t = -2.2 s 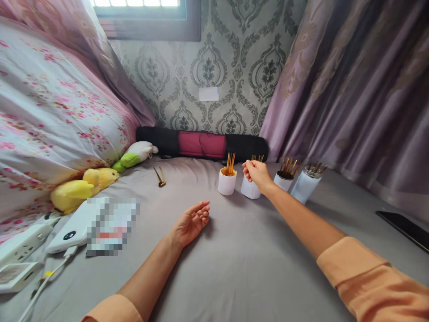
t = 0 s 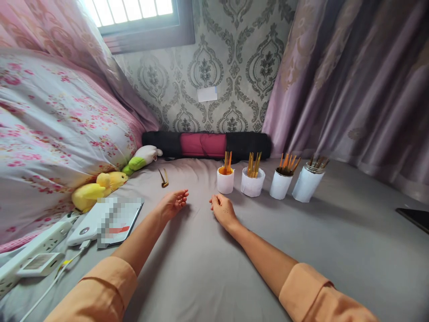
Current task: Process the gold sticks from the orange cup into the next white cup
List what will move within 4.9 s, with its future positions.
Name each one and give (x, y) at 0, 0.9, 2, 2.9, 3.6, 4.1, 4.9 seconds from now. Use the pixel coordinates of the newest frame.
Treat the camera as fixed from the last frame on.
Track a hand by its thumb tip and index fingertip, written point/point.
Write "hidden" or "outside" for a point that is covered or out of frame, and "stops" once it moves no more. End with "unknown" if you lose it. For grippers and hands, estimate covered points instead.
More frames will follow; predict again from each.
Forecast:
left hand: (187, 193)/(187, 191) (174, 189)/(176, 188) (163, 183)/(164, 183) (164, 184)/(164, 185) (160, 184)/(161, 182) (161, 182)/(162, 181) unknown

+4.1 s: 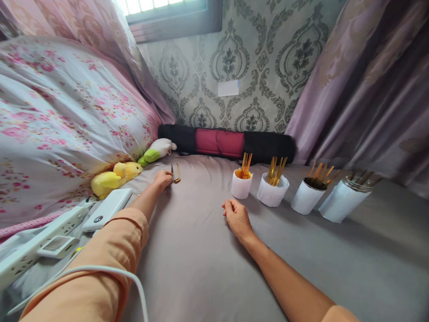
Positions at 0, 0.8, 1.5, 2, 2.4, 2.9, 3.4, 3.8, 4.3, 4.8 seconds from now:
small gold spoon: (172, 171) (174, 173) (176, 175) (186, 181) (198, 184) (206, 188) (211, 188) (214, 187) (220, 188) (226, 199)

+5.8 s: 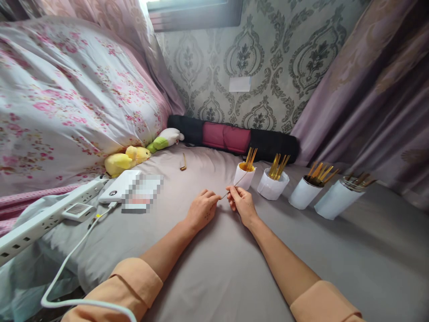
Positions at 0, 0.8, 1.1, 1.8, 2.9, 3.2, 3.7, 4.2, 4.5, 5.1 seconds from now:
small gold spoon: (233, 186) (234, 187) (234, 187) (235, 188) (237, 188) (236, 192) (238, 192) (240, 190) (240, 191) (251, 183)
left hand: (217, 201)/(223, 200) (220, 201)/(224, 199) (223, 203)/(225, 199) (225, 205)/(226, 199) (229, 210)/(231, 205) (229, 212)/(231, 206) (229, 212)/(230, 207) (230, 212)/(231, 207) (230, 212)/(231, 207) (226, 205)/(228, 202)
right hand: (231, 186)/(227, 190) (232, 186)/(228, 190) (233, 186)/(229, 190) (234, 185)/(230, 190) (236, 188)/(232, 192) (240, 184)/(236, 188) (249, 174)/(245, 179) (259, 166)/(255, 170) (260, 165)/(257, 170) (275, 159)/(273, 164)

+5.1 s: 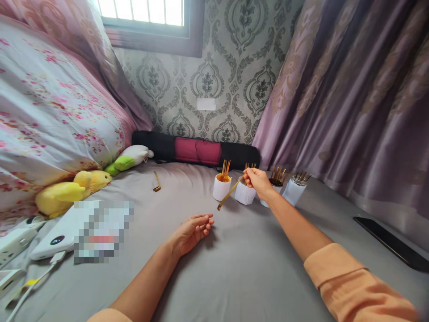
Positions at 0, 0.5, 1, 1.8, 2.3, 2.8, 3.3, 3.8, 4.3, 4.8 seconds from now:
small gold spoon: (230, 192) (242, 169) (240, 165) (232, 171) (229, 174) (228, 174) (228, 174) (227, 174) (228, 173) hidden
right hand: (246, 168)/(245, 173) (264, 152)/(260, 156) (257, 146)/(253, 150) (240, 153)/(237, 157) (234, 160)/(231, 164) (234, 162)/(230, 165) (233, 164)/(229, 167) (233, 165)/(229, 167) (236, 165)/(232, 166) (241, 163)/(237, 167)

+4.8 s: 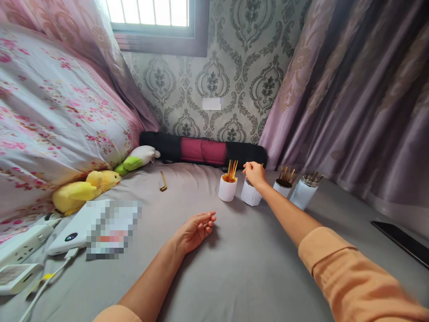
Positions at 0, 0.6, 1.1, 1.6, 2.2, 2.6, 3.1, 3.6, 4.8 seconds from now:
left hand: (213, 215)/(215, 213) (213, 215)/(215, 213) (210, 214)/(212, 212) (205, 212)/(207, 210) (205, 211)/(207, 209) (198, 202)/(198, 200) (191, 191)/(187, 193) (172, 188)/(171, 189) unknown
right hand: (247, 163)/(243, 167) (256, 176)/(252, 182) (254, 197)/(251, 205) (221, 197)/(218, 205) (221, 203)/(216, 211) stops

